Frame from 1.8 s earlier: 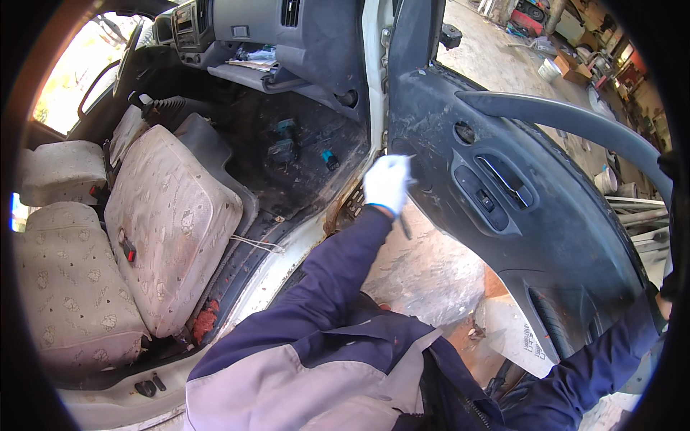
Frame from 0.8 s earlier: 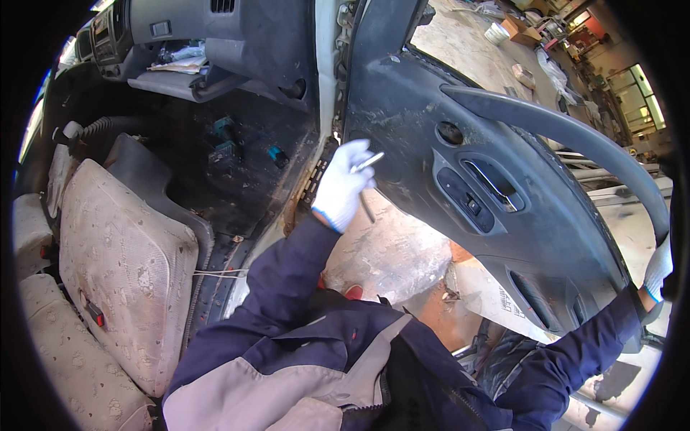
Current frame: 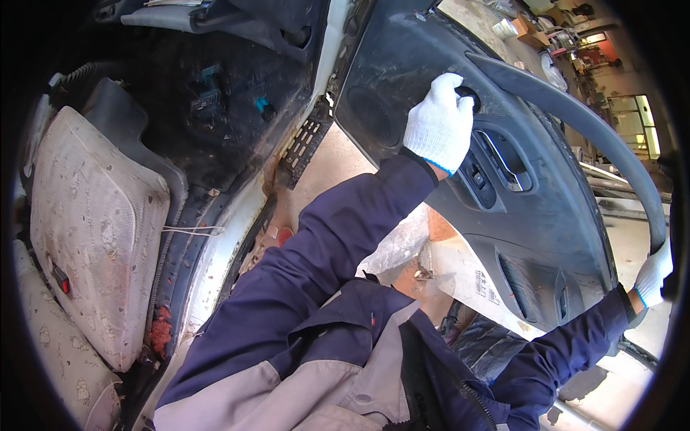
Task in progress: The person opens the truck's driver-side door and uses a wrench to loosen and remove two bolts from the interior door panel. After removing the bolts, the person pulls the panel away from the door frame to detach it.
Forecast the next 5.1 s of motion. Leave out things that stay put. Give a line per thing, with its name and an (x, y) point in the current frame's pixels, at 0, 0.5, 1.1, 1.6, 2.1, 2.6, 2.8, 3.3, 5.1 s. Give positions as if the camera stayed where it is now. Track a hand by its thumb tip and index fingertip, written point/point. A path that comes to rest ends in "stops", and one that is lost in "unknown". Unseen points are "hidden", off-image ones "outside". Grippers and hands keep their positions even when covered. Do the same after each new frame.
metal socket wrench: (461, 100) hidden hidden hidden (419, 106) (423, 89) (427, 94) (422, 95) (432, 98)
left hand: (467, 102)/(455, 79) (471, 104)/(468, 87) (449, 111)/(471, 88) (461, 110)/(462, 69) (427, 111)/(409, 106) (415, 70)/(405, 72) (425, 84)/(411, 81) (413, 90)/(405, 87) (441, 118)/(418, 105)
right hand: (664, 244)/(673, 228) (662, 241)/(672, 224) (656, 241)/(666, 218) (654, 243)/(664, 215) (654, 240)/(664, 214) (651, 234)/(663, 207) (649, 231)/(661, 204) (649, 228)/(661, 200) (644, 221)/(657, 195)

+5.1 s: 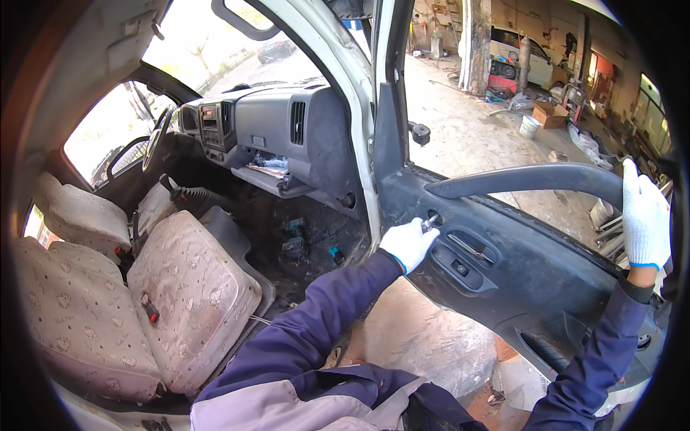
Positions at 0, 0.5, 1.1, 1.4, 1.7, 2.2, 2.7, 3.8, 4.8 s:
metal socket wrench: (427, 225) (425, 225) (422, 225) (420, 222) (419, 224) (420, 223) (422, 219) (415, 215) (421, 222)
left hand: (436, 237)/(420, 233) (434, 237)/(419, 233) (433, 231)/(423, 240) (423, 226)/(409, 221) (431, 229)/(422, 239) (426, 229)/(411, 225) (421, 226)/(411, 220) (417, 223)/(408, 218) (422, 228)/(413, 224)
right hand: (643, 197)/(631, 158) (641, 195)/(630, 158) (639, 194)/(625, 154) (636, 191)/(625, 154) (635, 192)/(624, 154) (631, 189)/(622, 151) (630, 188)/(621, 151) (625, 183)/(618, 149) (632, 189)/(622, 151)

